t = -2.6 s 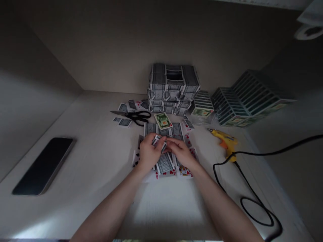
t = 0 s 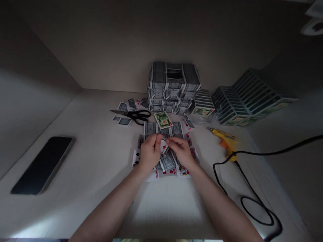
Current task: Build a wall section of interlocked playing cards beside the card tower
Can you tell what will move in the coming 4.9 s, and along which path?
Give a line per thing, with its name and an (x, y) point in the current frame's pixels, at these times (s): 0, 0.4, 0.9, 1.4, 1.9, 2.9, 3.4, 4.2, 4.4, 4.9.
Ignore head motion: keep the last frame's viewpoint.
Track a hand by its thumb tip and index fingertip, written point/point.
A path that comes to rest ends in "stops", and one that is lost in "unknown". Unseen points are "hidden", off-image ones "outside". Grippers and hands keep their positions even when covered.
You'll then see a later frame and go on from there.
left hand: (161, 137)/(163, 142) (163, 138)/(163, 143) (163, 138)/(164, 143) (162, 137)/(165, 140) (163, 138)/(166, 138) (163, 141)/(165, 142) (165, 142)/(167, 133) (163, 141)/(163, 135) (163, 141)/(164, 136) (162, 141)/(164, 137)
right hand: (166, 140)/(165, 146) (166, 140)/(166, 146) (165, 141)/(164, 144) (166, 140)/(163, 142) (167, 140)/(165, 142) (166, 140)/(167, 146) (169, 137)/(166, 138) (167, 139)/(164, 138) stops

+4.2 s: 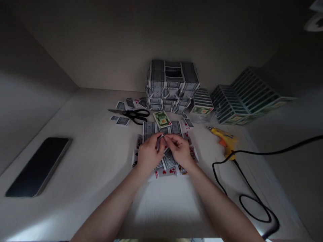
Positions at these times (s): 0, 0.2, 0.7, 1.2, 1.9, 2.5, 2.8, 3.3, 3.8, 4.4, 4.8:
left hand: (162, 141)/(162, 134) (161, 141)/(163, 136) (161, 141)/(163, 137) (158, 140)/(159, 138) (158, 136)/(159, 133) (158, 135)/(157, 136) (155, 134)/(155, 135) (157, 137)/(157, 137) stops

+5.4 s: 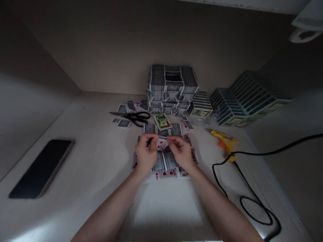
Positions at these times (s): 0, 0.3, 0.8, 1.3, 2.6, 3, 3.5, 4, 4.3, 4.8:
left hand: (156, 138)/(156, 137) (156, 138)/(156, 137) (156, 137)/(156, 137) (156, 137)/(156, 137) (160, 143)/(163, 142) (154, 138)/(153, 135) (158, 137)/(155, 130) (158, 137)/(156, 138) (163, 142)/(161, 135) (160, 140)/(160, 138)

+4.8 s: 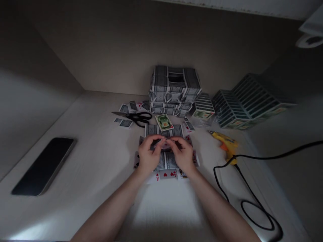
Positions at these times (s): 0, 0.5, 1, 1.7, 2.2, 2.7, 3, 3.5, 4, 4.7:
right hand: (169, 141)/(169, 141) (173, 140)/(172, 139) (174, 140)/(173, 139) (174, 138)/(173, 136) (174, 141)/(171, 139) (172, 140)/(170, 139) (173, 140)/(170, 139) (172, 141)/(171, 142) stops

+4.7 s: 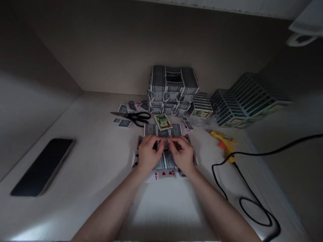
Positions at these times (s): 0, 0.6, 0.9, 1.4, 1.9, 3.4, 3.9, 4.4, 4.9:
folded red-suit playing card: (166, 143) (164, 144) (161, 142) (160, 139) (163, 143) stops
left hand: (163, 141)/(162, 143) (164, 142)/(161, 145) (163, 141)/(162, 141) (161, 139)/(160, 135) (158, 139)/(159, 137) (163, 143)/(165, 139) (161, 143)/(164, 135) (161, 142)/(163, 137) (163, 143)/(166, 139)

